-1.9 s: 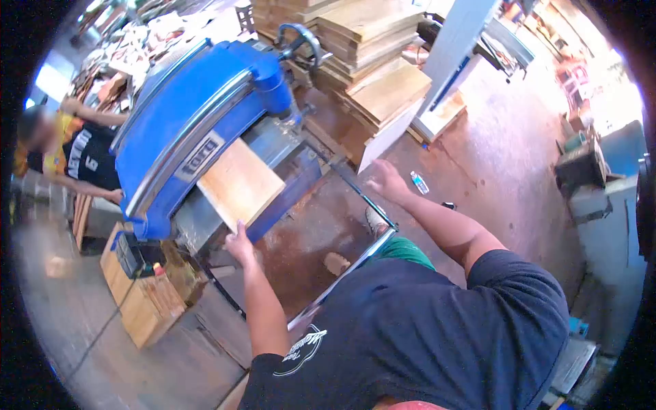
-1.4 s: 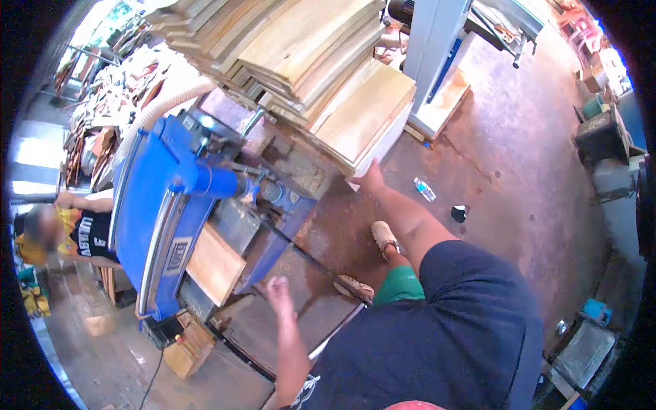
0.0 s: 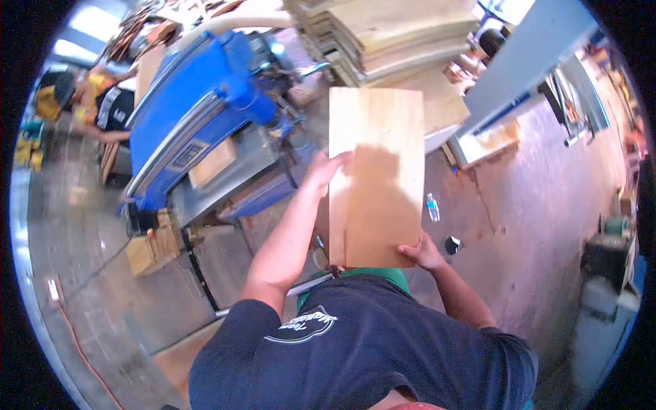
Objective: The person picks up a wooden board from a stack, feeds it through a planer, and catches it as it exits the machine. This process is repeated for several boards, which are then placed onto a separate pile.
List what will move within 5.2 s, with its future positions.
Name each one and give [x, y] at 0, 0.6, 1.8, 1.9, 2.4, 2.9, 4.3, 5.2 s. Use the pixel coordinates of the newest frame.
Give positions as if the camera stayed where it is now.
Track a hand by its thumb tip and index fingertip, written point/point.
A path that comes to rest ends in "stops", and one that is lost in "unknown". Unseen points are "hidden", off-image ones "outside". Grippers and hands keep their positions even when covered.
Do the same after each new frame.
wooden board: [376, 176] [249, 213] [240, 218] [236, 215] [226, 190] [216, 189] [138, 240] [138, 240]
wooden board: [400, 23] [400, 23] [400, 23] [400, 23] [400, 23] [400, 23] [424, 59] [278, 227]
left hand: [349, 151]/[349, 148] [223, 262]/[227, 250] [231, 264]/[237, 256] [230, 257]/[237, 251] [223, 236]/[222, 229] [231, 240]/[238, 240] [294, 202]/[301, 199] [253, 230]/[259, 220]
right hand: [398, 248]/[398, 227] [275, 282]/[282, 256] [247, 261]/[254, 243] [248, 266]/[237, 243] [236, 228]/[221, 215] [240, 232]/[227, 211] [426, 113]/[424, 104] [280, 184]/[288, 170]

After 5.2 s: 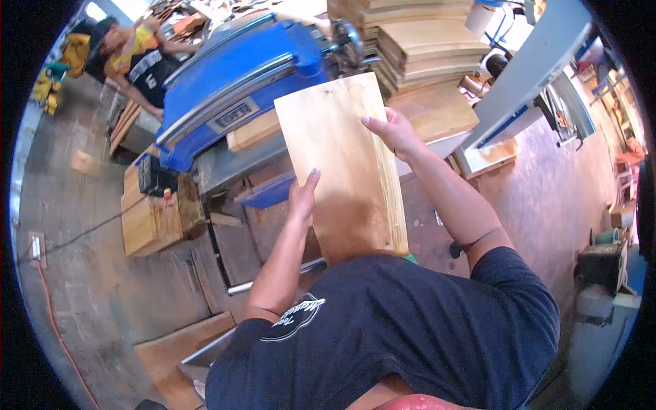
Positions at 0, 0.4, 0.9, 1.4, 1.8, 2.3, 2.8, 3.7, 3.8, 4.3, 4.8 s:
wooden board: [343, 169] [275, 195] [263, 183] [263, 200] [266, 180] [264, 156] [264, 150] [258, 135] stops
wooden board: [430, 41] [430, 41] [430, 41] [430, 41] [430, 41] [430, 41] [430, 41] [439, 39] [445, 45] [446, 71] [399, 129]
left hand: [319, 170]/[320, 166] [253, 202]/[264, 199] [263, 183]/[248, 174] [239, 212]/[257, 200] [263, 221]/[268, 217] [259, 197]/[262, 196] [250, 185]/[254, 186] [325, 206]/[329, 210] [324, 200]/[328, 203] [354, 141]/[356, 144] [384, 132]/[379, 132]
right hand: [364, 120]/[365, 116] [325, 234]/[322, 221] [285, 235]/[292, 218] [281, 259]/[251, 239] [275, 228]/[259, 214] [266, 194]/[250, 179] [273, 196]/[259, 175] [416, 62]/[434, 45] [429, 69]/[450, 56] [456, 101]/[453, 98] [437, 171]/[430, 159]

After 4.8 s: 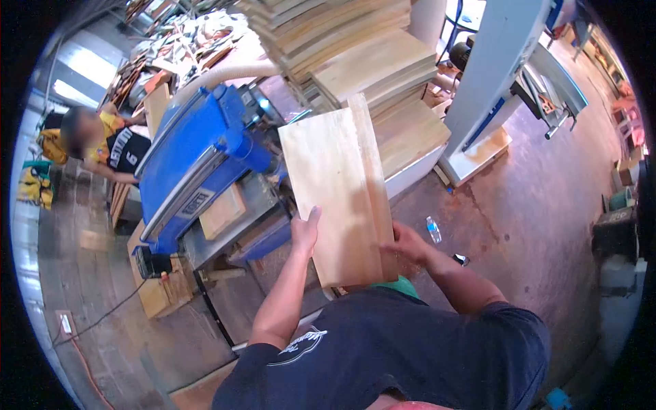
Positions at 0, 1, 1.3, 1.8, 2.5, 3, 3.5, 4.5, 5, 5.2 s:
wooden board: [338, 195] [230, 290] [216, 278] [213, 268] [213, 254] [215, 246] [215, 239] [212, 221] stops
wooden board: [371, 64] [371, 64] [371, 64] [371, 64] [371, 64] [371, 64] [371, 64] [385, 72] [391, 118] [380, 175]
left hand: [317, 208]/[317, 204] [232, 283]/[235, 279] [238, 296]/[221, 284] [249, 307]/[232, 285] [244, 291]/[221, 270] [236, 280]/[216, 260] [236, 267]/[217, 250] [295, 288]/[283, 277] [315, 193]/[310, 182] [341, 172]/[351, 176]
right hand: [377, 243]/[373, 225] [275, 300]/[282, 300] [260, 284]/[269, 285] [251, 275]/[261, 275] [242, 261]/[256, 261] [240, 250]/[256, 248] [254, 251]/[263, 258] [379, 115]/[393, 96] [400, 162]/[397, 155] [405, 229]/[400, 214]

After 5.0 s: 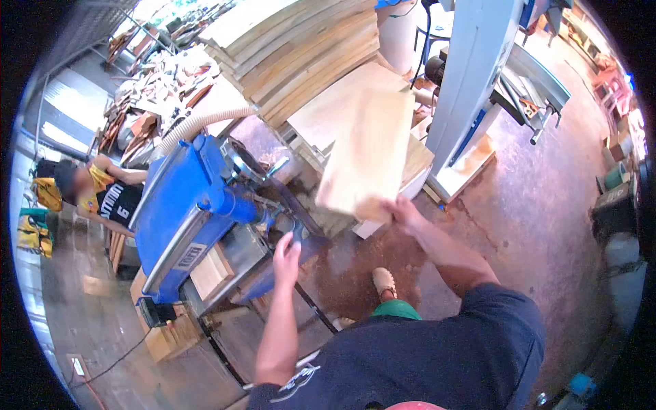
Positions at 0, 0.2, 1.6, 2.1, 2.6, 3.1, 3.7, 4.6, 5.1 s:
wooden board: [369, 154] [360, 219] [233, 352] [215, 330] [208, 309] [210, 304] [209, 297] [218, 270] [218, 269]
wooden board: [328, 111] [328, 111] [328, 111] [328, 111] [328, 111] [328, 111] [328, 111] [339, 114] [359, 111]
left hand: [300, 245]/[294, 234] [323, 221]/[334, 222] [251, 344]/[258, 340] [247, 343]/[253, 337] [229, 322]/[234, 318] [222, 314]/[229, 310] [224, 297]/[218, 291] [234, 291]/[233, 287] [307, 304]/[301, 296]
right hand: [381, 203]/[378, 194] [392, 270]/[386, 254] [276, 339]/[285, 336] [251, 322]/[256, 310] [245, 325]/[232, 316] [240, 315]/[225, 307] [256, 310]/[244, 299] [352, 159]/[360, 134] [349, 143]/[355, 147]

